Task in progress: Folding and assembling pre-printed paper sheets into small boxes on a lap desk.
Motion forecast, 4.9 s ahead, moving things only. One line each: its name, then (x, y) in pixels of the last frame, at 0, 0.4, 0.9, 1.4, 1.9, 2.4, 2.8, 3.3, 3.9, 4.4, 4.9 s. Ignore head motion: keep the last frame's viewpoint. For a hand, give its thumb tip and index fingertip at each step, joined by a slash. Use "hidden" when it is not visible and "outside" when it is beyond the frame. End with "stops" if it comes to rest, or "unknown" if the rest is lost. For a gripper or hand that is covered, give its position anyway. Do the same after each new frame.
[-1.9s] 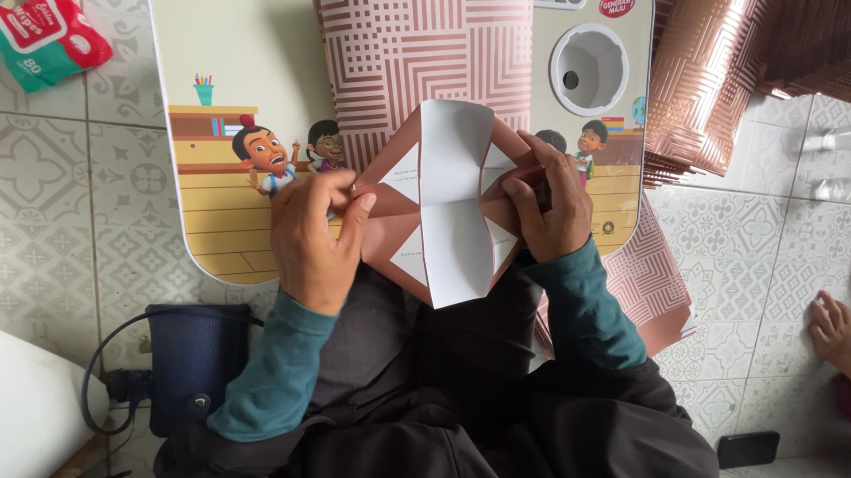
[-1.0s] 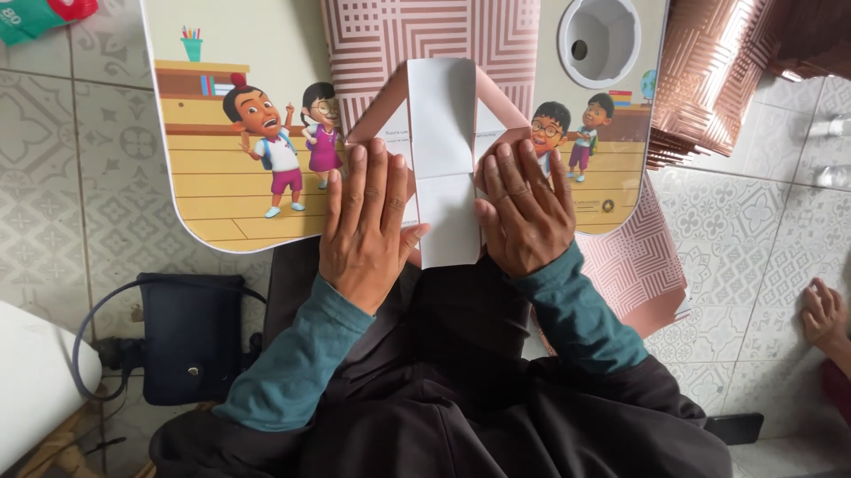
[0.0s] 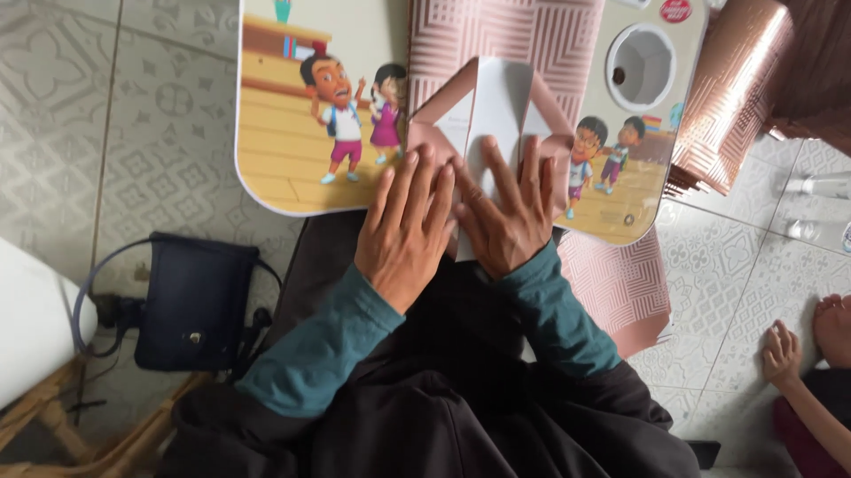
left hand: (457, 211)/(451, 165) (437, 150)/(436, 107) (428, 130)/(443, 114) (431, 182)/(452, 149) (432, 182)/(444, 151) (431, 256)/(479, 172) (422, 200)/(470, 174) (465, 210)/(447, 203) (455, 164)/(466, 156) (440, 160)/(470, 158) (468, 156)/(476, 155)
right hand: (454, 205)/(453, 161) (547, 155)/(543, 114) (551, 136)/(553, 123) (535, 167)/(521, 140) (455, 166)/(453, 126) (542, 180)/(544, 149) (510, 249)/(519, 183) (530, 217)/(528, 203) (505, 191)/(496, 182) (430, 219)/(423, 197) (537, 231)/(536, 201)

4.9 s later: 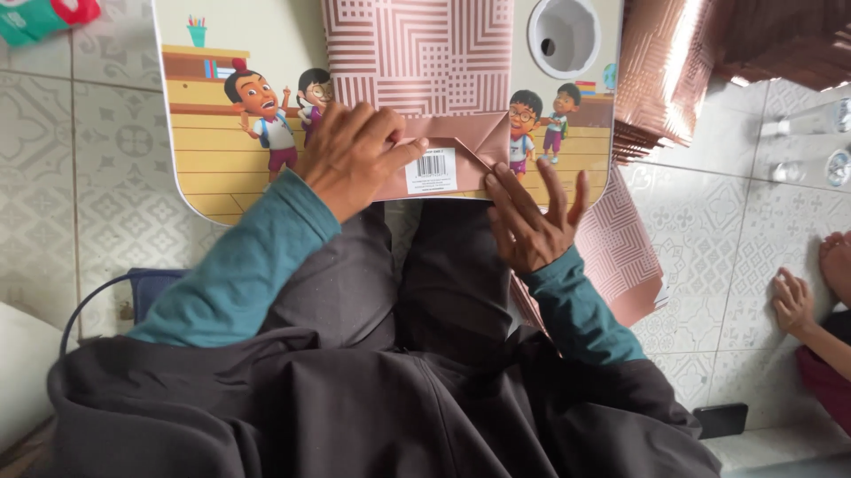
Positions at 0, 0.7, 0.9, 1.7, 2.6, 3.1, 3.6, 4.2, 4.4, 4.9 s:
rose-gold patterned paper bag: (420, 69) (415, 58) (417, 59) (431, 59) (417, 120) (404, 115) (408, 106) (829, 73) (826, 46) (681, 19)
left hand: (406, 142)/(415, 140) (411, 139)/(418, 131) (408, 145)/(418, 134) (474, 204)/(475, 142) (400, 204)/(422, 184) (251, 233)/(251, 207) (274, 203)/(280, 193) (667, 152)/(695, 76) (722, 127)/(746, 50) (615, 101)/(618, 56)
right hand: (491, 207)/(485, 178) (456, 161)/(465, 130) (492, 193)/(494, 163) (498, 198)/(501, 162) (499, 206)/(515, 158) (449, 198)/(455, 179) (461, 184)/(461, 176) (794, 140)/(834, 120) (812, 96)/(844, 77) (678, 73)/(698, 66)

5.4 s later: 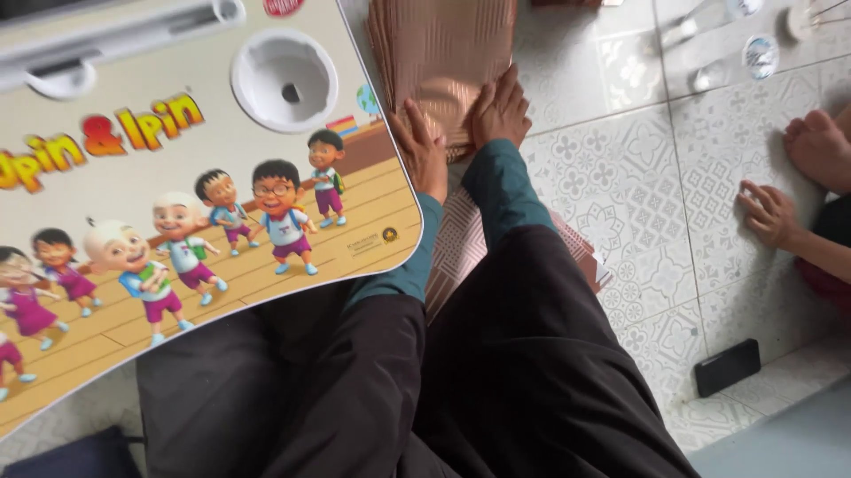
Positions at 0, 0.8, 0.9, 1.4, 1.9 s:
rose-gold patterned paper bag: (449, 50) (471, 72) stops
left hand: (441, 138)/(409, 102) (448, 210)/(447, 176) (445, 229)/(441, 203) (440, 245)/(433, 224) (440, 246)/(431, 220)
right hand: (488, 87)/(515, 67) (526, 181)/(563, 165) (534, 227)/(573, 214) (544, 286)/(570, 290) (543, 291)/(568, 289)

